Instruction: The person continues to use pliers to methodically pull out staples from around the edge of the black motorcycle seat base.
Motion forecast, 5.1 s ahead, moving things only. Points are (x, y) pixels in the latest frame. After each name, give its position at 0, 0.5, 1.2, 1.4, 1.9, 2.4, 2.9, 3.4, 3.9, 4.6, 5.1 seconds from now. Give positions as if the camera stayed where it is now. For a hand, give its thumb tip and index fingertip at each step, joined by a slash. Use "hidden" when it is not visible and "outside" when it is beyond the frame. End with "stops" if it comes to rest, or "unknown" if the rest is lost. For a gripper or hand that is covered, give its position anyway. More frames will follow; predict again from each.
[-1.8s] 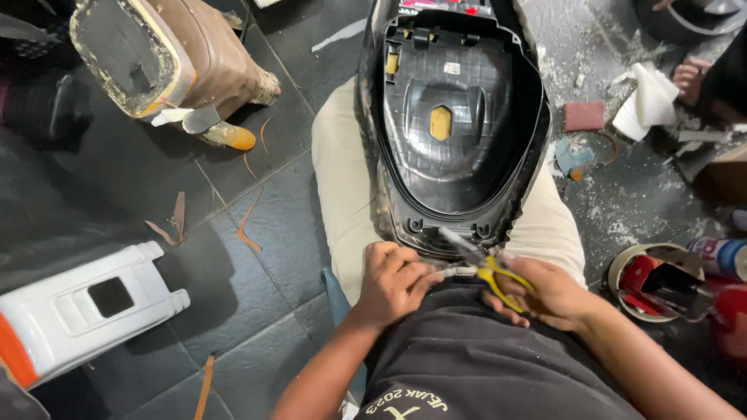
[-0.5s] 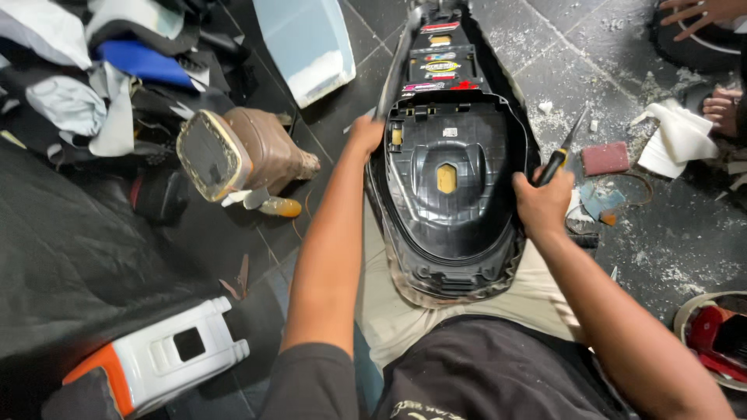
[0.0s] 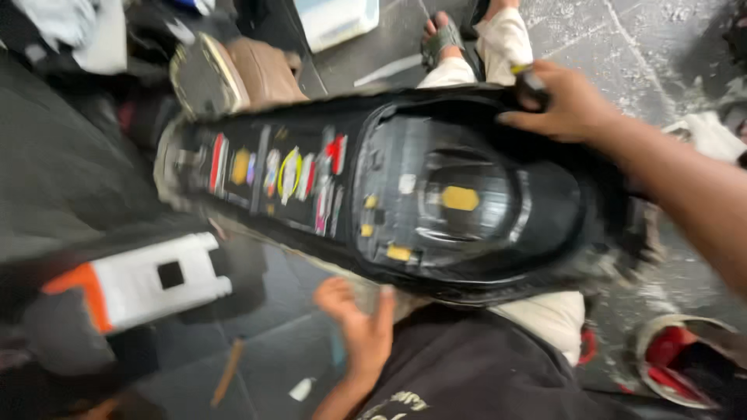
black seat base with stickers: (403, 187) (373, 176) (372, 183) (372, 184) (370, 182) (369, 179) (359, 176) (366, 186) (377, 179) (389, 161) (379, 179)
yellow-handled pliers: (525, 82) (634, 133) (594, 254) (608, 273) (633, 231) (632, 238) (620, 235) (660, 248) (624, 255) (587, 262) (649, 249)
left hand: (388, 295)/(349, 287) (490, 278)/(528, 260) (515, 282)/(531, 268) (519, 283)/(534, 270) (524, 277)/(529, 266) (516, 276)/(533, 260) (487, 307)/(500, 303) (377, 301)/(367, 279) (373, 293)/(372, 278) (434, 251)/(443, 222) (455, 242)/(458, 212)
right hand: (503, 124)/(534, 112) (629, 169)/(628, 159) (591, 279)/(627, 295) (618, 273)/(636, 314) (631, 265)/(655, 267) (627, 268)/(655, 284) (619, 258)/(640, 274) (657, 270)/(645, 279) (634, 264)/(656, 252) (569, 277)/(601, 284) (640, 279)/(638, 276)

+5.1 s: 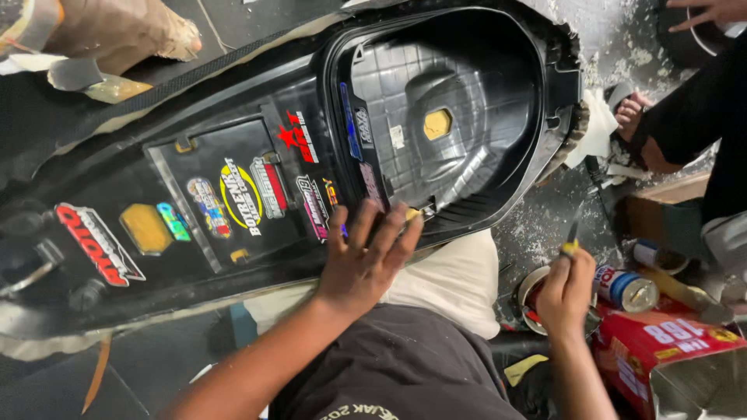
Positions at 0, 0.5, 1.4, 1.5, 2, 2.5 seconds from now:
yellow-handled pliers: (571, 244) (455, 262) (454, 265) (469, 258) (513, 254) (538, 262)
left hand: (408, 252)/(419, 223) (396, 235)/(408, 210) (354, 276)/(358, 264) (335, 278)/(339, 270) (334, 279)/(334, 274) (334, 286)/(336, 280)
right hand: (560, 272)/(557, 268) (447, 287)/(469, 293) (452, 290)/(470, 287) (465, 281)/(481, 280) (511, 285)/(524, 281) (530, 285)/(562, 312)

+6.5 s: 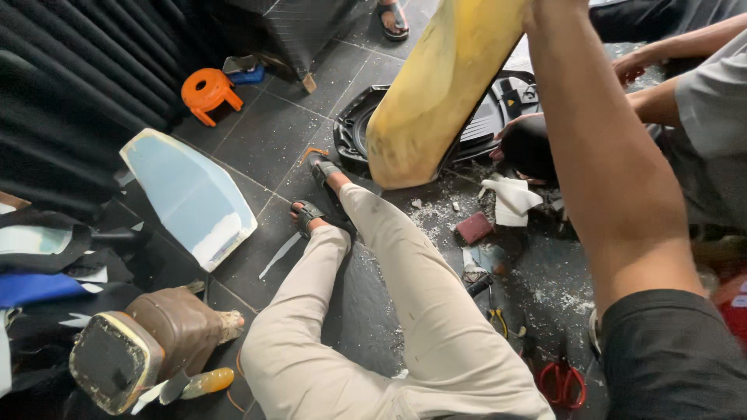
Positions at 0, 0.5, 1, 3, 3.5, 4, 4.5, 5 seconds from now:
black seat base with stickers: hidden (512, 60) (462, 141) stops
black ribbed seat base with cover: (403, 123) (403, 123) (414, 103) (320, 303) (341, 298) (364, 294) (319, 320) (288, 344)
left hand: (297, 152)/(260, 147) (308, 235)/(306, 225) (398, 180)/(406, 153) unknown

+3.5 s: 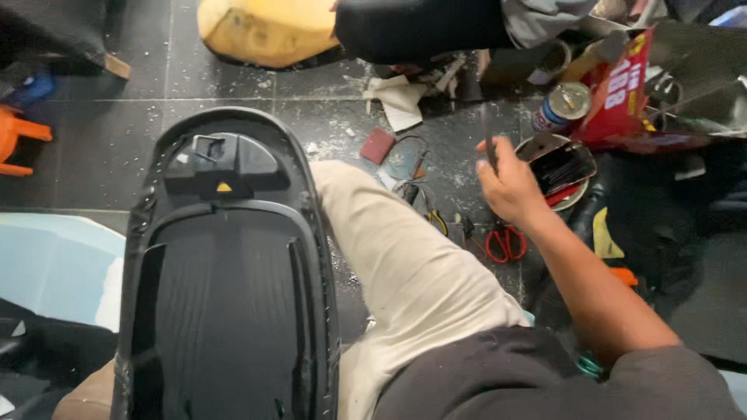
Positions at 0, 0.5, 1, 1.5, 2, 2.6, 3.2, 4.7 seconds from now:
black ribbed seat base with cover: (215, 312) (232, 293) (207, 346) (189, 388) (225, 381) (218, 309) (163, 326) (194, 326)
orange-handled scissors: hidden (504, 203) (504, 203) (504, 203) (504, 203) (477, 201) (442, 199) (477, 143)
right hand: (481, 173)/(481, 161) (459, 210)/(471, 201) (445, 245)/(455, 218) (453, 245)/(469, 243) (380, 125)/(382, 137) (434, 221)/(437, 206) (390, 224)/(396, 225) (394, 243)/(408, 250)

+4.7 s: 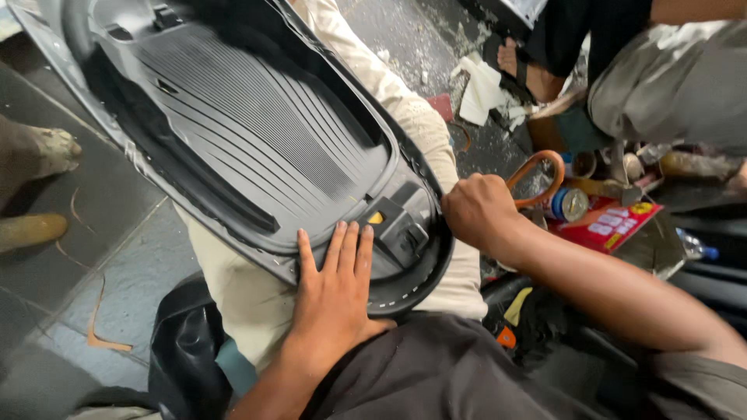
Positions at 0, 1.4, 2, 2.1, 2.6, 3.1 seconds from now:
black ribbed seat base with cover: (251, 128) (251, 116) (282, 127) (289, 137) (287, 86) (296, 79)
orange-handled scissors: (531, 183) (529, 190) (454, 270) (453, 275) (469, 247) (561, 195)
left hand: (399, 331)/(369, 234) (413, 326)/(382, 229) (394, 333)/(381, 239) (391, 328)/(382, 239) (418, 296)/(398, 197) (412, 291)/(400, 201)
right hand: (463, 213)/(468, 227) (466, 218)/(470, 232) (448, 243)/(472, 253) (444, 241)/(470, 249) (469, 190)/(469, 203) (480, 207)/(499, 216)

